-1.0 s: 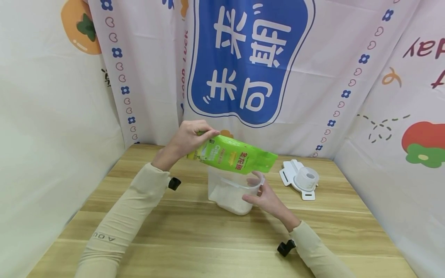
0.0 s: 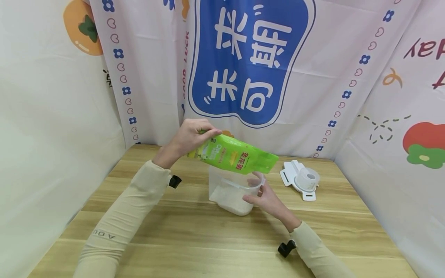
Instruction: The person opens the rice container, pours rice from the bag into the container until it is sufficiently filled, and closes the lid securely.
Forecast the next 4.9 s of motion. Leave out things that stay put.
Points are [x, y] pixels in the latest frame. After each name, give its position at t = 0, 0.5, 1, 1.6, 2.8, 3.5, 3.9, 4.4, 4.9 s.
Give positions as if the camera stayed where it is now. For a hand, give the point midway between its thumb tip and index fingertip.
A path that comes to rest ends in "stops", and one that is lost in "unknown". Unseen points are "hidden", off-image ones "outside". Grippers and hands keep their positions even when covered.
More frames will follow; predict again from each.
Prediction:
left hand: [213, 135] [214, 135] [215, 134] [218, 132] [220, 132] stops

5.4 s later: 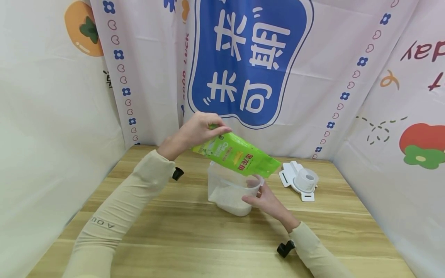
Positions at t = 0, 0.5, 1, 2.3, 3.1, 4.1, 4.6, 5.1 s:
green rice bag: [236, 154] [236, 154] [236, 153] [236, 152] [234, 153] [221, 145] [214, 147] [211, 153]
left hand: [223, 133] [223, 132] [224, 131] [229, 131] [231, 132] [209, 123] [197, 126] [186, 135]

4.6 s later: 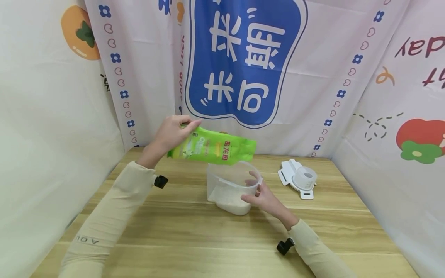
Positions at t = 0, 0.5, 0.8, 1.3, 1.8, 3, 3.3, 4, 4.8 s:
green rice bag: [211, 147] [208, 153] [202, 156] [185, 154] [175, 163] [169, 179] stops
left hand: [194, 126] [183, 136] [173, 141] [154, 146] [145, 158] [147, 173] [150, 179] [152, 174] [184, 173]

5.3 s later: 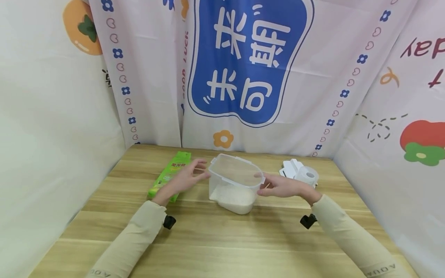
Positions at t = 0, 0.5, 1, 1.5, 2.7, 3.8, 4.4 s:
left hand: [203, 167] [207, 166] [212, 168] [215, 170] stops
right hand: [250, 184] [259, 185] [268, 173] [278, 165] [291, 171] [295, 171] [298, 166]

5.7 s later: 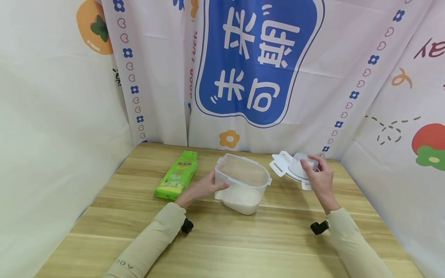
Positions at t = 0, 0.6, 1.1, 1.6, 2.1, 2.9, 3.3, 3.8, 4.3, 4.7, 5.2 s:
white container lid with measuring cup: [295, 168] [289, 160] [274, 160] [256, 163] [246, 167] [245, 170] [244, 170] [243, 169] [246, 169] stops
clear plastic rice container: [242, 185] [242, 185] [242, 185] [241, 187] [241, 192] [241, 195] [240, 195] [241, 196] stops
right hand: [299, 159] [298, 152] [286, 152] [270, 154] [259, 158] [257, 160] [257, 159] [257, 158] [261, 158] [265, 157] [263, 167]

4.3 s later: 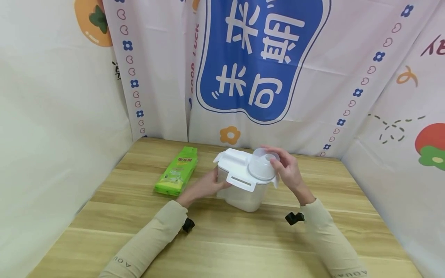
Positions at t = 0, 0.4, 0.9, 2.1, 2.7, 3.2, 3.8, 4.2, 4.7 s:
left hand: [226, 171] [225, 170] [221, 170] [215, 159] [224, 164] stops
right hand: [262, 156] [267, 155] [264, 165] [255, 182] [255, 176] [253, 175] [249, 179] stops

